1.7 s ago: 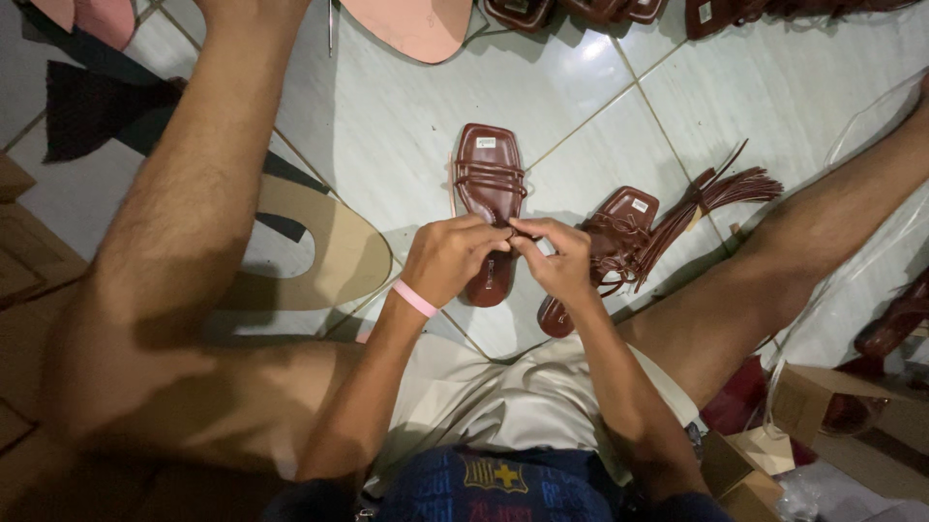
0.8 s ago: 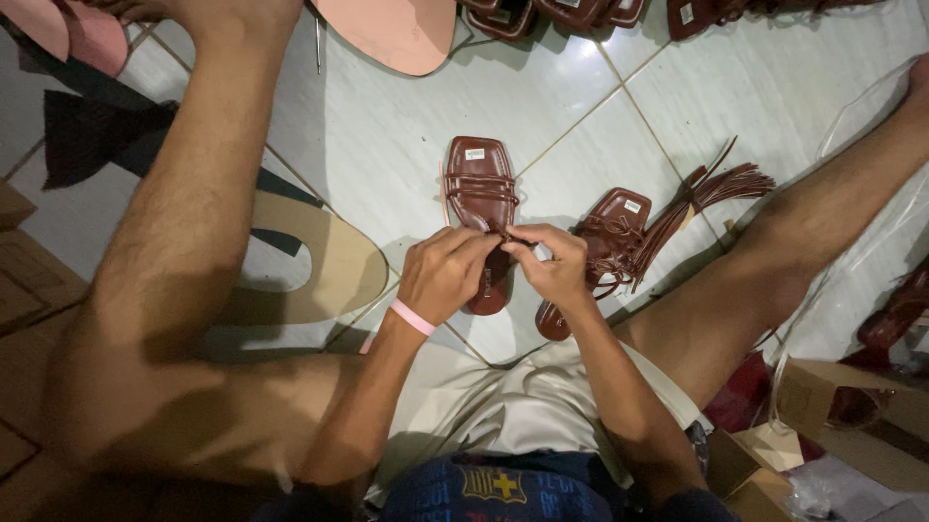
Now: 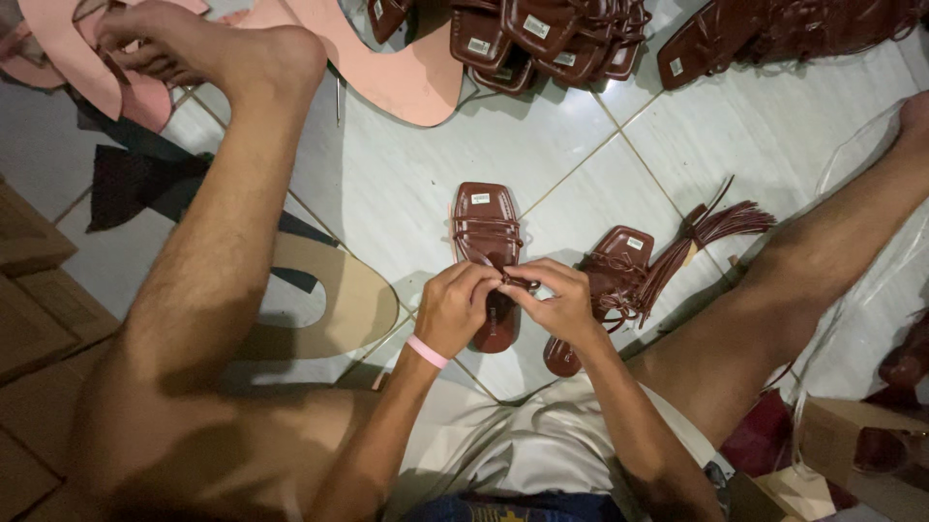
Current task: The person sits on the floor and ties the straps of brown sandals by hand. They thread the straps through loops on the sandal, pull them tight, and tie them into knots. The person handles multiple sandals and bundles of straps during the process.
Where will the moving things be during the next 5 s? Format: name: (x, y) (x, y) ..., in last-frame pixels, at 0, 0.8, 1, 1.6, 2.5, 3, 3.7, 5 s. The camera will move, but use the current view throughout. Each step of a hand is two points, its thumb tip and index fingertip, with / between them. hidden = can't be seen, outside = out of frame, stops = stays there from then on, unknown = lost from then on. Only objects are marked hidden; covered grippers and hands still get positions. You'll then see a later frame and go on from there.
left hand: (491, 278)/(493, 277) (493, 276)/(490, 270) (494, 276)/(489, 269) (479, 288)/(521, 267) (486, 280)/(492, 270) (491, 278)/(488, 264) (481, 291)/(522, 276) (486, 292)/(496, 281)
right hand: (505, 287)/(510, 267) (526, 282)/(517, 263) (524, 283)/(512, 268) (514, 278)/(506, 265) (517, 284)/(506, 256) (508, 287)/(501, 266) (509, 288)/(514, 284) (522, 286)/(515, 278)

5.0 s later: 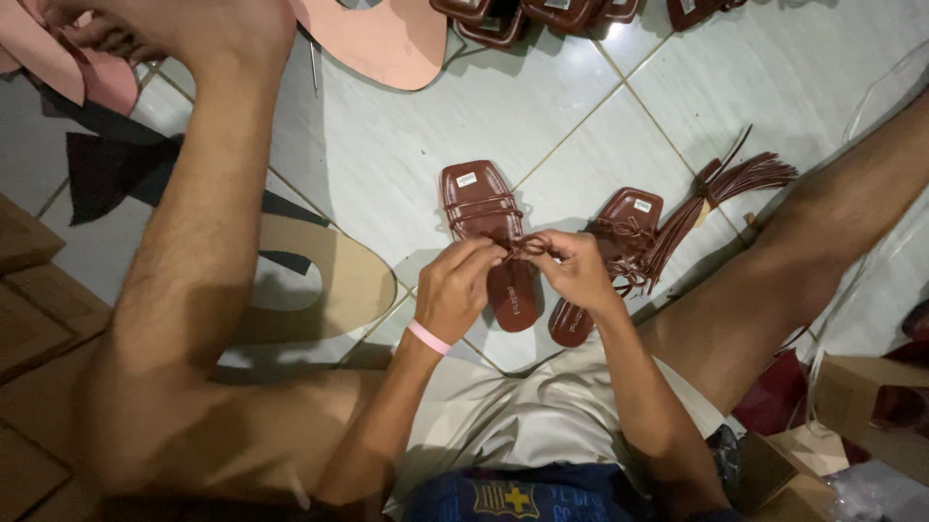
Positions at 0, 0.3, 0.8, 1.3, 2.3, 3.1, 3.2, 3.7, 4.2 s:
brown strappy sandal: (492, 242) (494, 238) (499, 245) (505, 244) (496, 249) (493, 251) (492, 252) (477, 251) (470, 263)
left hand: (489, 260)/(499, 247) (493, 260)/(497, 252) (479, 274)/(533, 261) (497, 279)/(496, 280) (492, 286)/(495, 283) (509, 276)/(500, 251) (521, 285)/(493, 241) (514, 280)/(501, 265) (504, 286)/(522, 249)
right hand: (529, 251)/(521, 242) (529, 257)/(517, 241) (539, 270)/(519, 254) (527, 273)/(519, 262) (522, 275)/(514, 256) (538, 279)/(531, 258) (547, 276)/(531, 249) (541, 284)/(527, 265) (540, 287)/(523, 268)

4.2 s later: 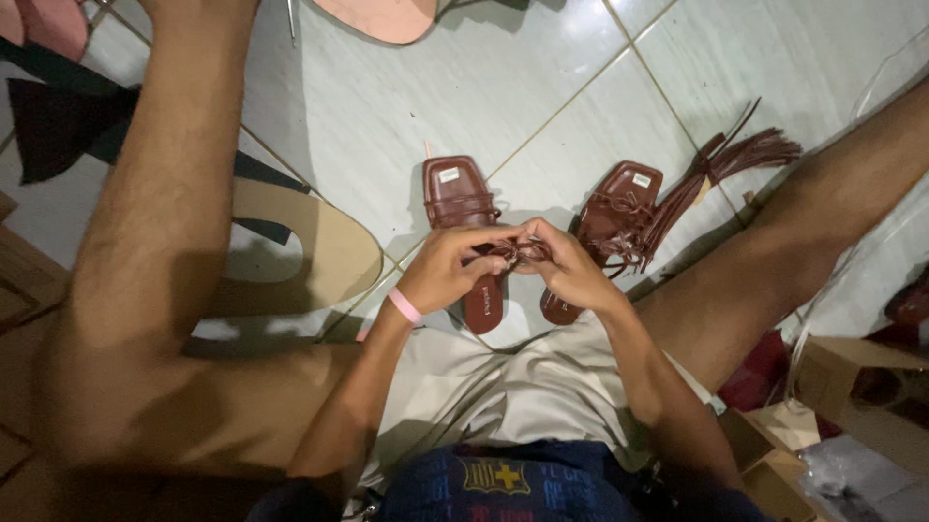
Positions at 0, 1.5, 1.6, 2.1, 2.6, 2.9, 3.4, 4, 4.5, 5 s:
brown strappy sandal: (466, 239) (478, 250) (478, 250) (481, 227) stops
left hand: (501, 266)/(523, 228) (513, 287)/(524, 266) (513, 281)/(527, 262) (508, 262)/(511, 225) (504, 261)/(506, 229) (504, 263)/(506, 232) (514, 274)/(515, 235) (506, 260)/(496, 241) (501, 269)/(500, 234) (499, 260)/(499, 241)
right hand: (536, 267)/(521, 247) (534, 259)/(531, 251) (531, 251)/(533, 248) (531, 251)/(522, 236) (530, 258)/(521, 243) (533, 243)/(529, 233) (524, 250)/(519, 244) (520, 237)/(516, 234) (527, 280)/(531, 257) (522, 248)/(520, 240)

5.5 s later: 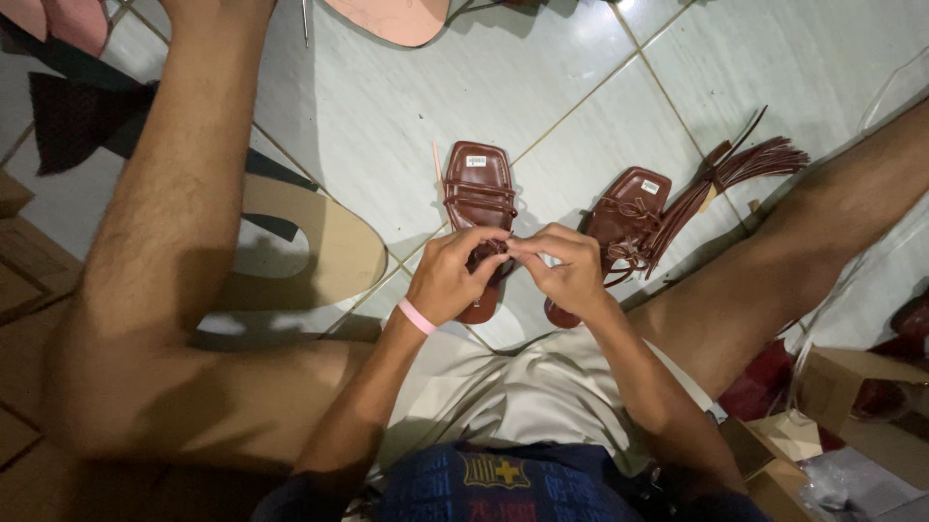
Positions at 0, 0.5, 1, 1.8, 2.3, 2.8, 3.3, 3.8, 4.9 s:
left hand: (505, 256)/(505, 232) (505, 256)/(499, 228) (503, 254)/(497, 231) (496, 265)/(498, 225) (503, 254)/(498, 235) (506, 252)/(501, 236) (495, 241)/(495, 234) (489, 236)/(489, 235) (495, 230)/(490, 234)

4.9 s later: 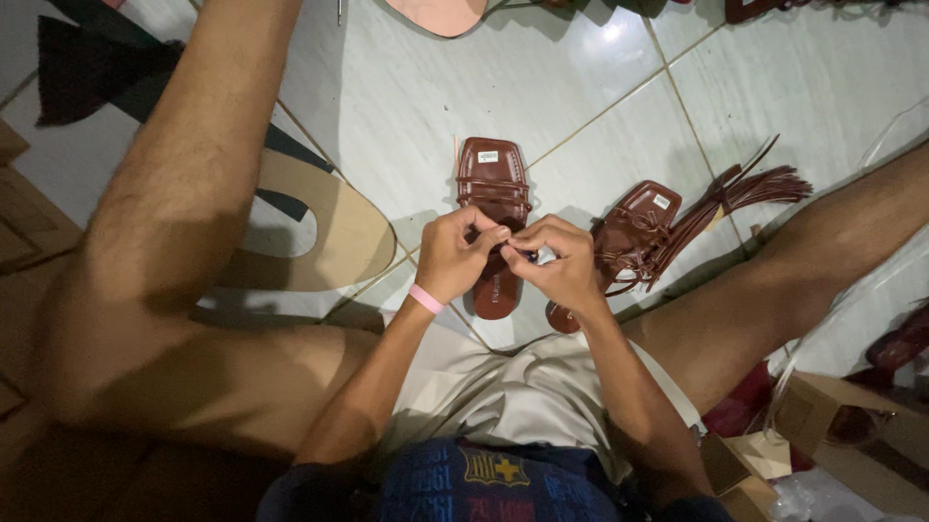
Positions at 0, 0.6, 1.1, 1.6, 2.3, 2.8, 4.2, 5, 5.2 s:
brown strappy sandal: (493, 226) (494, 230) (495, 225) (501, 226) (500, 228) (500, 235) (500, 234) (501, 243) (500, 243)
left hand: (503, 230)/(497, 234) (522, 261)/(523, 230) (516, 239)/(520, 225) (512, 235)/(518, 218) (515, 230)/(509, 235) (518, 244)/(508, 207) (528, 265)/(532, 221) (526, 259)/(529, 237) (516, 273)/(520, 237)
right hand: (508, 251)/(517, 244) (531, 257)/(536, 245) (536, 244)/(532, 249) (531, 263)/(538, 243) (519, 247)/(526, 239) (527, 270)/(535, 227) (541, 259)/(532, 242) (539, 242)/(533, 236) (552, 258)/(547, 246)

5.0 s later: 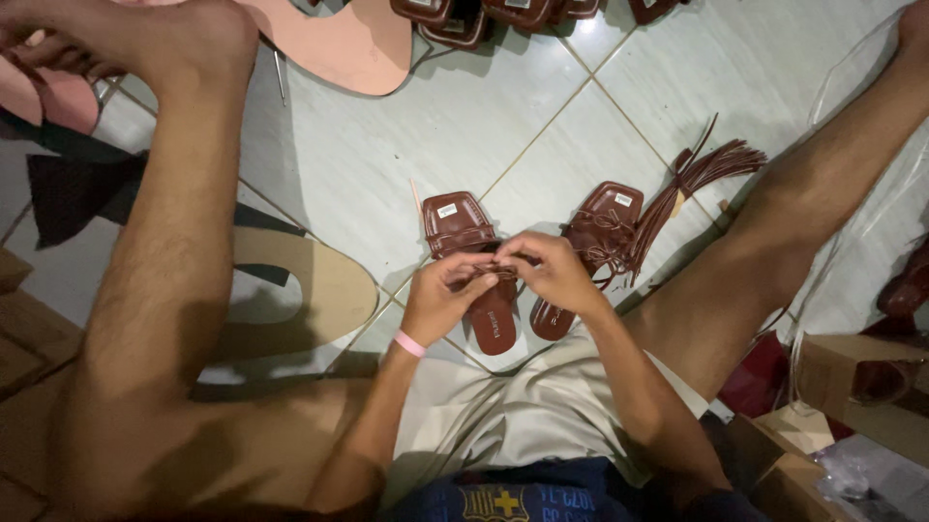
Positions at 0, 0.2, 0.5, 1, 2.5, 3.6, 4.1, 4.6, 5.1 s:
brown strappy sandal: (470, 268) (467, 269) (468, 272) (465, 268) (466, 268) (469, 264) (467, 265) (483, 264) (490, 260)
left hand: (494, 279)/(494, 258) (487, 295)/(485, 260) (491, 286)/(485, 269) (491, 286)/(484, 271) (499, 282)/(492, 274) (479, 295)/(485, 256) (484, 290)/(480, 249) (479, 303)/(462, 260) (463, 294)/(461, 246)
right hand: (507, 260)/(500, 255) (521, 273)/(514, 263) (509, 280)/(508, 267) (509, 278)/(500, 269) (505, 261)/(502, 261) (521, 287)/(520, 277) (507, 275)/(507, 274) (635, 258)/(644, 244) (689, 181)/(713, 185)

